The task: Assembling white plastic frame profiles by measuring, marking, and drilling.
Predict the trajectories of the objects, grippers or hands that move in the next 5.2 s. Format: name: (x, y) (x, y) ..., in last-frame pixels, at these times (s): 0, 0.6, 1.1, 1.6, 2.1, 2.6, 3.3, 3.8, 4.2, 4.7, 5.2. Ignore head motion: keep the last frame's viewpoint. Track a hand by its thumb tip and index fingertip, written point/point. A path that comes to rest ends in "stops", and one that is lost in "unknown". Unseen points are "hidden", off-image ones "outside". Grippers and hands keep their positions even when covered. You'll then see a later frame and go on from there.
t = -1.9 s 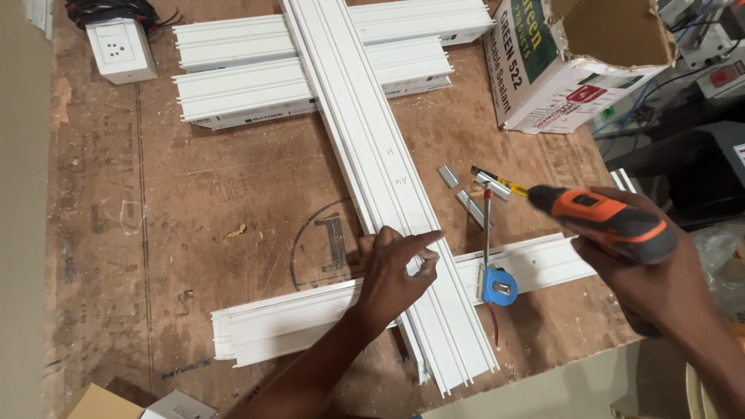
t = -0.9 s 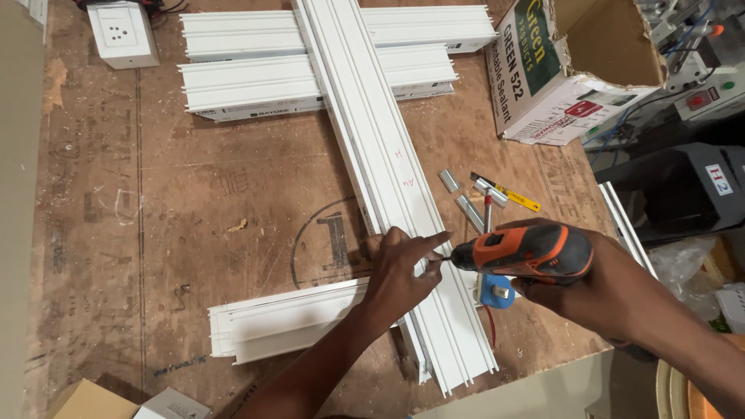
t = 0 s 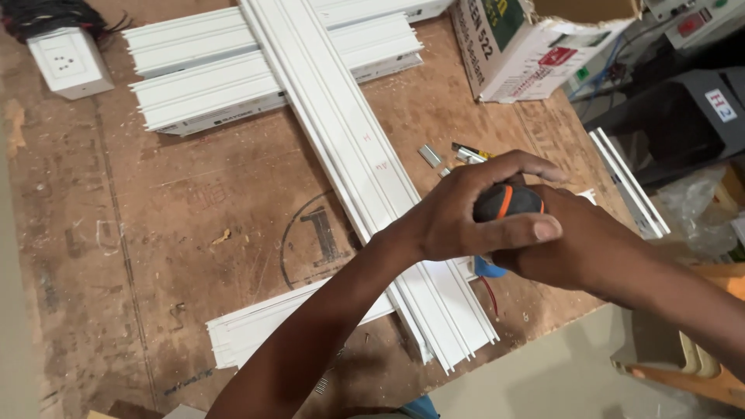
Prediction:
orange and black cordless drill: (508, 207) (500, 211) (490, 207) (488, 213) (492, 215) (487, 221) (496, 221) (508, 206) (503, 184) (488, 177) (483, 176)
left hand: (551, 242)/(556, 177) (532, 234)/(531, 193) (521, 225)/(518, 180) (521, 231)/(518, 184) (377, 312)/(373, 295) (344, 362)/(340, 354) (349, 358)/(345, 352) (379, 249)/(378, 237) (408, 204)/(410, 185) (404, 204)/(408, 180) (401, 207)/(409, 176)
right hand: (495, 258)/(502, 235) (489, 258)/(499, 235) (494, 257)/(498, 228) (495, 260)/(493, 224) (493, 259)/(453, 231) (489, 265)/(450, 244) (494, 266)/(467, 228) (500, 244)/(465, 212) (475, 226)/(460, 181) (469, 218)/(450, 176) (462, 219)/(442, 178)

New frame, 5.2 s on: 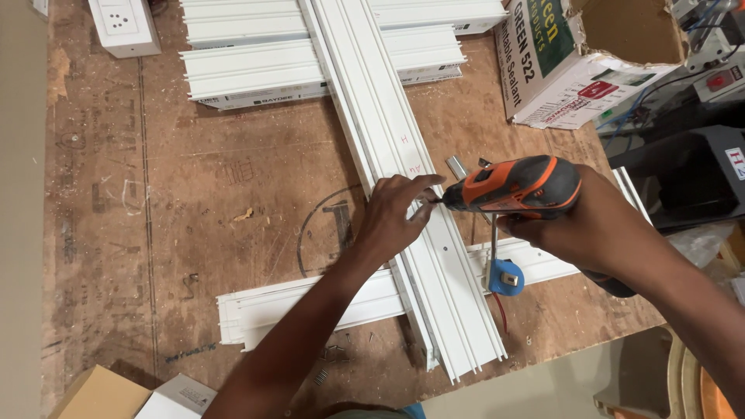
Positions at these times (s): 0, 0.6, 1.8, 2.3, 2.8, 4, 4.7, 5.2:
orange and black cordless drill: (524, 189) (514, 178) (506, 173) (507, 165) (512, 162) stops
left hand: (428, 209)/(442, 180) (412, 211)/(434, 169) (414, 211)/(432, 165) (527, 132)/(550, 98) (535, 124)/(564, 106) (524, 128)/(549, 115) (521, 130)/(541, 121) (516, 130)/(536, 123)
right hand: (496, 228)/(481, 185) (486, 220)/(485, 186) (483, 214)/(470, 173) (482, 206)/(488, 180) (486, 205)/(486, 180) (484, 203)/(491, 179) (487, 206)/(494, 187) (490, 207)/(495, 185)

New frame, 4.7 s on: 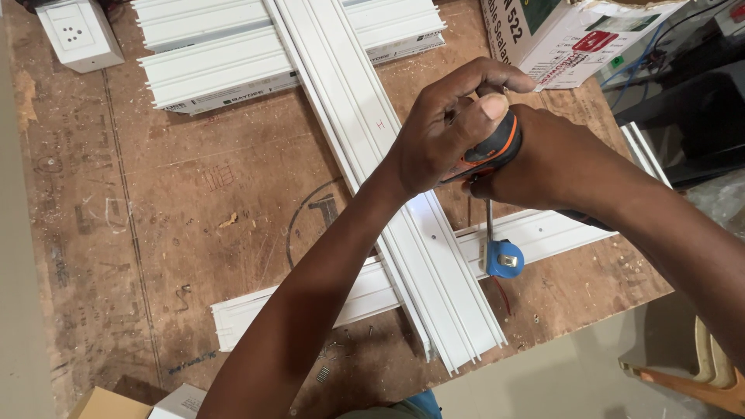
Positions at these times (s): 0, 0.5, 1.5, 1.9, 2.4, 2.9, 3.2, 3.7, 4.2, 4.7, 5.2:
orange and black cordless drill: (491, 144) (491, 144) (490, 144) (493, 144) (489, 146) (480, 148) (465, 148) (591, 191) (566, 228) (588, 247) (575, 229)
long white plastic profile with red marks: (368, 140) (368, 140) (368, 140) (368, 140) (368, 140) (368, 140) (368, 140) (368, 140) (389, 153) (390, 161) (398, 164)
left hand: (492, 111)/(519, 95) (487, 111)/(515, 98) (486, 109)/(508, 94) (486, 109)/(507, 97) (481, 114)/(502, 103) (481, 132)/(505, 109) (434, 144)/(437, 105) (367, 308)/(339, 276) (443, 335)/(387, 304) (444, 329)/(386, 301) (448, 343)/(400, 309)
right hand: (469, 194)/(475, 171) (472, 195)/(477, 169) (469, 193)/(481, 164) (468, 191)/(482, 163) (472, 193)/(480, 157) (478, 197)/(477, 157) (475, 205)/(469, 168) (594, 228)/(599, 159) (574, 262)/(593, 204) (543, 291)/(560, 231) (453, 269)/(439, 244)

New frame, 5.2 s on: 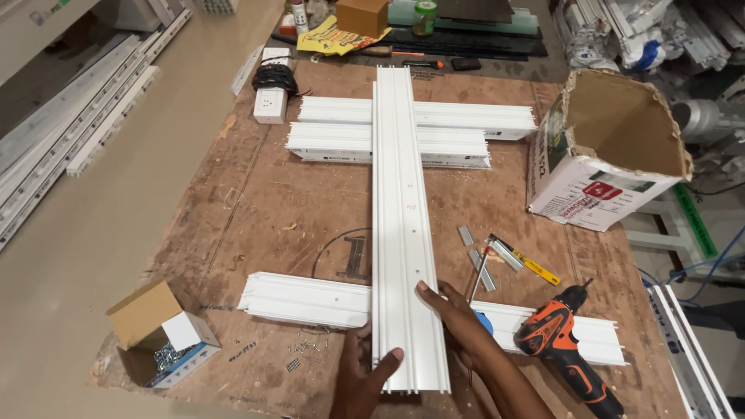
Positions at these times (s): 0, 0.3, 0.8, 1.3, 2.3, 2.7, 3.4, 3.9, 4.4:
long white plastic profile with red marks: (402, 204) (406, 199) (435, 179) (444, 178) (418, 141) (410, 171) stops
long metal channel insert: (482, 270) (482, 270) (482, 270) (482, 270) (482, 270) (482, 270) (482, 270) (482, 270) (476, 251)
small metal screw: (418, 271) (434, 270) hidden hidden hidden (412, 65) (404, 66) (396, 60) (390, 64)
small metal screw: (413, 232) (425, 230) hidden hidden (429, 27) (410, 88) (405, 89) (398, 81) (393, 85)
left hand: (398, 349)/(376, 320) (417, 357)/(396, 328) (397, 211)/(408, 157) (414, 167)/(437, 148) (426, 93)/(402, 122) (404, 144)/(395, 165) (398, 185)/(382, 195) (405, 183)/(387, 186) (400, 187)/(384, 191)
right hand: (419, 287)/(424, 284) (424, 288)/(433, 291) (490, 303)/(527, 253) (524, 302)/(546, 239) (396, 301)/(425, 272) (413, 320)/(439, 296) (396, 329)/(427, 285) (418, 306)/(454, 272) (476, 261)/(484, 252)

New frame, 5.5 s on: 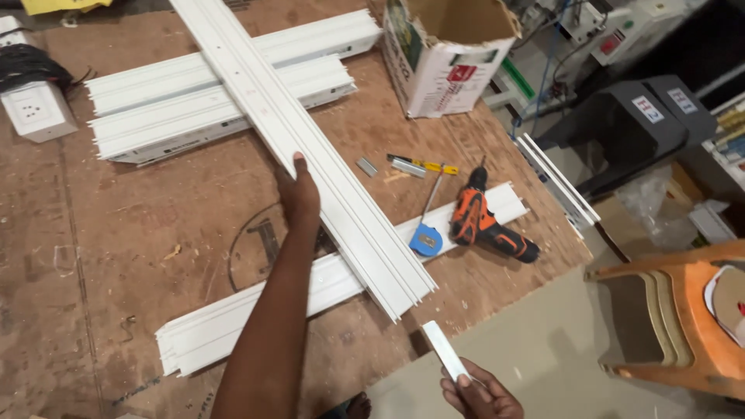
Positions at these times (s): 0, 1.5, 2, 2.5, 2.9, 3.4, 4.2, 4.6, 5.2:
blue tape measure: (426, 241) (426, 241) (426, 241) (426, 241) (426, 241) (421, 236) outside outside outside
small metal screw: (241, 70) (235, 68) (230, 66) (229, 68) (222, 66) (221, 69) (234, 72) stops
right hand: (463, 379)/(460, 366) (400, 325)/(399, 318) (396, 319)/(394, 311) (406, 324)/(405, 314) (430, 238)/(443, 231) (410, 245)/(441, 233) outside outside outside

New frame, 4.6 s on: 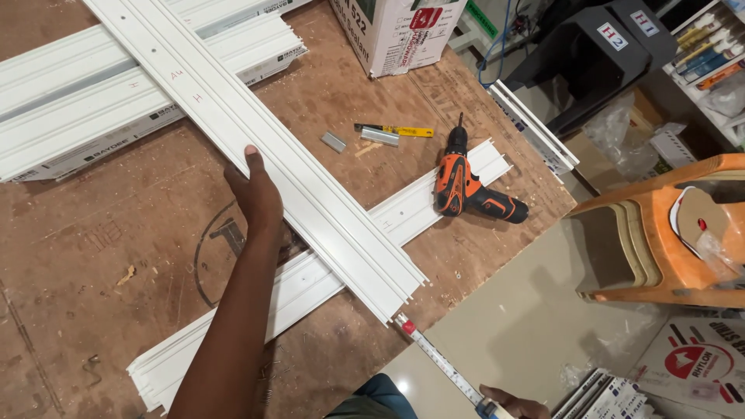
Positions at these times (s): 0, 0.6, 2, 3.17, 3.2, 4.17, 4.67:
long white plastic profile with red marks: (254, 134) (254, 133) (241, 142) stops
blue tape measure: (494, 411) (492, 406) (425, 333) (416, 330) (416, 330) (512, 389) (429, 328)
left hand: (250, 149)/(229, 165) (251, 147)/(230, 163) (249, 311)/(235, 294) (284, 382)/(283, 372) (283, 382)/(283, 374) (298, 298)/(305, 286) (306, 226)/(307, 214)
right hand: (506, 403)/(504, 411) (490, 406)/(496, 410) (406, 338)/(428, 320) (396, 334)/(422, 317) (396, 334)/(421, 317) (496, 389)/(508, 378) (410, 333)/(433, 315)

